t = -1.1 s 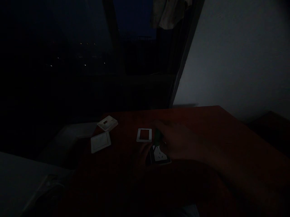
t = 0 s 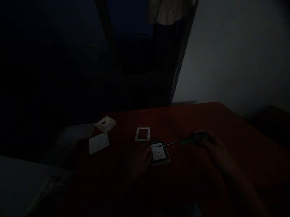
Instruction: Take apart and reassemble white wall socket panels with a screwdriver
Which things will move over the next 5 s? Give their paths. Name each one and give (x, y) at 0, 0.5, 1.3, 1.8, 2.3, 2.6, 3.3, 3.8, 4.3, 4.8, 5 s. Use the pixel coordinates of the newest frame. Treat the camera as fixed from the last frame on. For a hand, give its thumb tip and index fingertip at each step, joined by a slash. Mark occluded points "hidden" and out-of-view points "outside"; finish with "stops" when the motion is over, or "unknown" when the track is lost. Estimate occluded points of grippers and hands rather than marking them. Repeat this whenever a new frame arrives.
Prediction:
green-handled screwdriver: (186, 142) (184, 150) (188, 150) (189, 158) (174, 144) (176, 143) (179, 144) (178, 144) (178, 144) (173, 147) (174, 145)
white socket module with dark rim: (159, 152) (158, 152) (158, 152) (157, 146) (159, 142) (160, 141) (160, 142) (160, 142) (161, 141) (159, 142) (161, 141)
left hand: (151, 154)/(154, 154) (151, 152)/(152, 153) (152, 156)/(151, 156) (150, 151)/(150, 151) (152, 147)/(153, 147) (152, 145)/(153, 144) (153, 146)/(153, 141) (154, 145)/(152, 140) (153, 145)/(149, 139) (152, 147)/(153, 147) (147, 147)/(149, 149)
right hand: (196, 136)/(195, 133) (195, 145)/(194, 142) (200, 142)/(198, 142) (180, 139)/(177, 142) (163, 142)/(164, 142) (165, 141)/(165, 140) (167, 143)/(166, 141) stops

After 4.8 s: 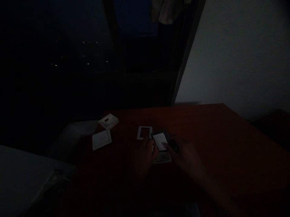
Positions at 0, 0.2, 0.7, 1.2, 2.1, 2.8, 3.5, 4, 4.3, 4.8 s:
green-handled screwdriver: (175, 147) (176, 145) (175, 145) (176, 144) (175, 149) (174, 153) (173, 147) (176, 149) stops
white socket module with dark rim: (161, 142) (162, 140) (160, 143) (162, 144) (160, 150) (141, 150) (144, 151) (147, 152) stops
white socket back box: (162, 157) (162, 157) (162, 157) (162, 157) (162, 157) (162, 157) (160, 145) (127, 126) (124, 126) (123, 127)
left hand: (154, 146)/(154, 146) (149, 146)/(150, 148) (117, 158)/(117, 157) (127, 154)/(127, 150) (163, 163)/(158, 141) (141, 157)/(140, 140) (159, 160)/(160, 137) (125, 131)/(127, 120) (130, 131)/(135, 122) (141, 139)/(144, 139)
right hand: (167, 143)/(166, 139) (168, 143)/(168, 139) (166, 144)/(165, 141) (167, 144)/(166, 142) (165, 149)/(163, 147) (170, 155)/(166, 147) (168, 147)/(163, 139) (171, 149)/(166, 140) (172, 149)/(166, 142) (171, 152)/(164, 144)

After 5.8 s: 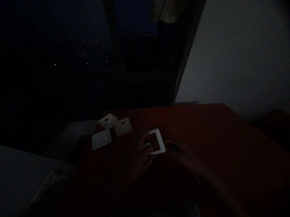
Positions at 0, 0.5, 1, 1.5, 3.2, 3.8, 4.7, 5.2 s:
green-handled screwdriver: (177, 149) (169, 149) (162, 153) (166, 155) (139, 145) (130, 143) stops
white socket module with dark rim: (147, 150) (147, 150) (148, 152) (152, 155) (98, 161) (99, 164) stops
white square cover frame: (155, 142) (151, 149) (148, 152) (152, 155) (98, 162) stops
left hand: (150, 154)/(152, 153) (148, 160)/(151, 152) (148, 162)/(150, 144) (151, 163)/(155, 147) (126, 177)/(127, 166) (158, 175)/(158, 167) (168, 160)/(167, 159) (168, 159)/(167, 160)
right hand: (166, 149)/(162, 147) (162, 151)/(159, 151) (157, 154)/(153, 154) (161, 157)/(155, 153) (150, 150)/(143, 144) (156, 145)/(151, 140) (165, 148)/(161, 152) (165, 147)/(162, 152)

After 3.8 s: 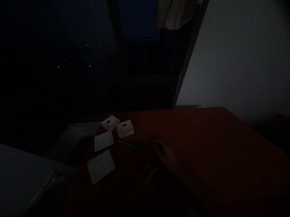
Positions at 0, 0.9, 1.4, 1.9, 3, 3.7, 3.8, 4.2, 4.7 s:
left hand: (159, 179)/(159, 170) (169, 163)/(168, 162) (169, 162)/(168, 163) (163, 162)/(168, 168) unknown
right hand: (157, 147)/(152, 142) (166, 151)/(162, 155) stops

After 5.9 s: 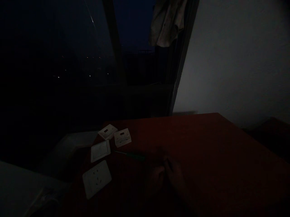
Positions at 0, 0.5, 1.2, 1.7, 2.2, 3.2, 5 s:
left hand: (163, 172)/(170, 178) (163, 172)/(169, 178) (163, 172)/(168, 179) (163, 172)/(170, 177) (168, 172)/(167, 175) (168, 172)/(167, 173) (163, 172)/(169, 178)

